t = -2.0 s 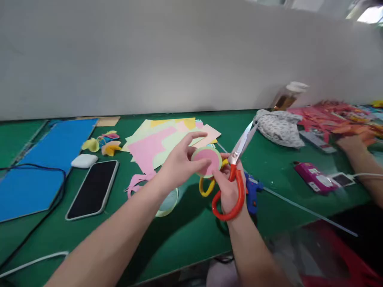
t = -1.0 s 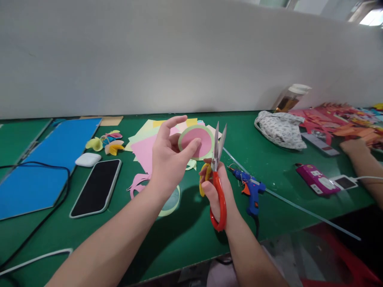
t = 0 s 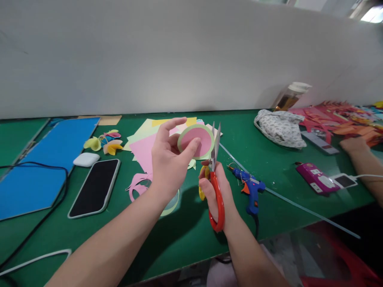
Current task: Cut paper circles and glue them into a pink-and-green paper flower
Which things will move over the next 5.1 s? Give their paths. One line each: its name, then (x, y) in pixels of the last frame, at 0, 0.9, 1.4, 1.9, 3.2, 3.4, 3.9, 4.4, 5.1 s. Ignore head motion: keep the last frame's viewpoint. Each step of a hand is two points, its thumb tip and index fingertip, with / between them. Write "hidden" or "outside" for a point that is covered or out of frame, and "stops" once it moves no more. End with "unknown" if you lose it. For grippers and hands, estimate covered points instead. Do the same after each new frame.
pink-and-green paper circle: (196, 142) (196, 142) (195, 142) (194, 141) (193, 141) (193, 141) (191, 141) (189, 140) (184, 139)
left hand: (199, 141)/(186, 120) (197, 141)/(186, 122) (198, 140)/(187, 121) (197, 139)/(186, 119) (196, 141)/(188, 119) (196, 140)/(188, 119) (195, 139)/(186, 117) (191, 138)/(184, 116) (187, 139)/(180, 113)
right hand: (199, 178)/(202, 166) (199, 178)/(201, 165) (201, 177)/(201, 167) (201, 175)/(201, 169) (200, 180)/(201, 166) (200, 178)/(201, 168) (199, 179)/(200, 171) stops

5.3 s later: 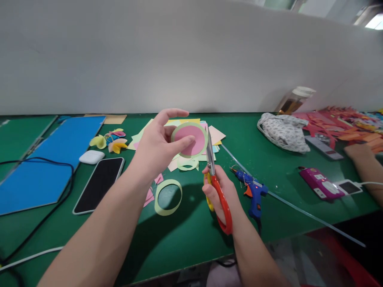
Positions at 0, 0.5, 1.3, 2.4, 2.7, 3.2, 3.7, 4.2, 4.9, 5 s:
pink-and-green paper circle: (189, 140) (186, 140) (181, 142) (179, 145) (184, 149) (184, 151) (180, 151) (178, 152) stops
left hand: (194, 139)/(185, 113) (192, 140)/(184, 115) (186, 141)/(182, 116) (184, 143)/(183, 119) (189, 147)/(189, 124) (188, 149)/(190, 126) (183, 150)/(188, 127) (181, 151)/(187, 129) (176, 154)/(186, 134) (175, 155)/(187, 134)
right hand: (198, 184)/(203, 175) (199, 185)/(202, 177) (198, 190)/(201, 180) (202, 202)/(198, 177) (205, 200)/(200, 175) (205, 196)/(201, 178) (204, 199)/(202, 181) (203, 201)/(202, 183) (205, 203)/(203, 186) (205, 204)/(204, 186)

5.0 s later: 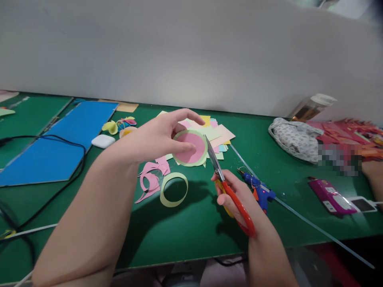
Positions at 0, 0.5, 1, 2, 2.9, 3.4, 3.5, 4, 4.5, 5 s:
red-and-yellow scissors: (223, 180) (225, 183) (244, 169) (229, 172) (230, 172) (229, 174) (228, 174) (227, 174) stops
pink-and-green paper circle: (190, 147) (189, 151) (212, 177) (213, 139) (216, 142) (213, 140) (212, 140) (208, 139) (204, 139) (201, 139)
left hand: (189, 148)/(202, 128) (194, 151)/(204, 133) (215, 176)/(231, 162) (216, 140)/(213, 116) (218, 143)/(216, 120) (218, 141)/(215, 119) (217, 141)/(215, 118) (212, 142)/(211, 117) (209, 142)/(208, 116) (205, 142)/(206, 115)
right hand: (216, 200)/(213, 183) (219, 204)/(217, 185) (224, 172)/(231, 160) (219, 179)/(219, 162) (222, 178)/(218, 166) (223, 175)/(216, 167) (222, 176)/(216, 169) (219, 179)/(214, 171) (217, 181)/(213, 173) (216, 184)/(213, 176)

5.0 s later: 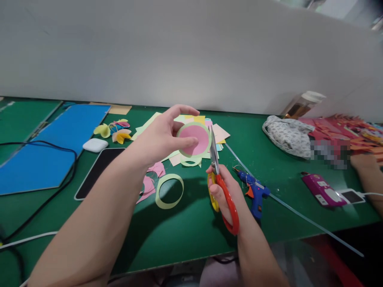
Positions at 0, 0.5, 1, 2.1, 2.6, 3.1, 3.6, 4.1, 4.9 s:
red-and-yellow scissors: (218, 175) (218, 176) (218, 177) (220, 175) (220, 175) (220, 175) (218, 176) (218, 177) (230, 171)
pink-and-green paper circle: (194, 140) (191, 141) (189, 142) (196, 147) (197, 148) (198, 149) (196, 150) (193, 151) (199, 161)
left hand: (197, 142)/(197, 116) (196, 142)/(196, 118) (192, 142)/(194, 118) (199, 147)/(203, 124) (199, 149)/(205, 125) (201, 151)/(206, 127) (198, 151)/(205, 127) (194, 152)/(202, 129) (198, 162)/(212, 140)
right hand: (208, 184)/(207, 176) (209, 188)/(208, 178) (208, 190)/(207, 179) (215, 194)/(207, 170) (215, 191)/(207, 170) (215, 189)/(207, 170) (214, 189)/(207, 173) (212, 190)/(206, 175) (215, 172)/(217, 164)

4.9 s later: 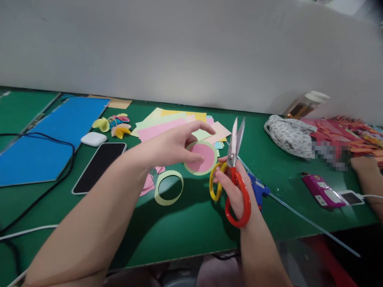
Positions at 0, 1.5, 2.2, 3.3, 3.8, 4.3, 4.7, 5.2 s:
pink-and-green paper circle: (200, 158) (210, 140) (210, 139) (208, 139) (207, 139) (205, 139) (204, 139) (205, 142)
left hand: (200, 159)/(215, 137) (212, 142)/(212, 117) (212, 140)/(212, 116) (210, 141)/(211, 117) (209, 141)/(211, 116) (208, 140)/(209, 117) (205, 141)/(208, 117) (206, 145)/(210, 121)
right hand: (217, 170)/(219, 162) (218, 176)/(215, 161) (215, 175)/(214, 161) (214, 178)/(214, 161) (213, 176)/(213, 163) (212, 176)/(212, 166) (216, 180)/(213, 162) (213, 178)/(212, 164)

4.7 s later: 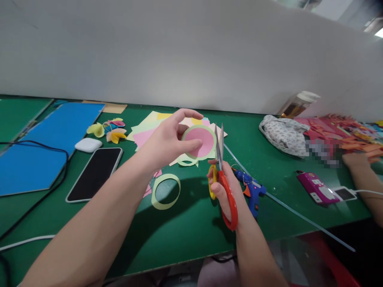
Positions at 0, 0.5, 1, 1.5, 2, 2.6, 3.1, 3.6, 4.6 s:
red-and-yellow scissors: (221, 172) (220, 173) (220, 173) (218, 174) (217, 175) (216, 176) (215, 177) (216, 179) (217, 184)
pink-and-green paper circle: (199, 142) (199, 145) (199, 145) (197, 145) (193, 146) (190, 146) (186, 147) (184, 149) (180, 155)
left hand: (200, 144)/(202, 120) (200, 147)/(204, 124) (201, 148)/(204, 124) (200, 146)/(202, 124) (196, 146)/(200, 123) (192, 146)/(197, 125) (189, 148)/(196, 127) (184, 150)/(194, 130) (182, 155)/(193, 144)
right hand: (211, 183)/(208, 164) (208, 181)/(208, 166) (209, 179)/(208, 167) (208, 180)/(207, 169) (208, 184)/(206, 173) (208, 187)/(207, 176) (205, 190)/(206, 179) (206, 196)/(206, 182) (208, 201)/(207, 187)

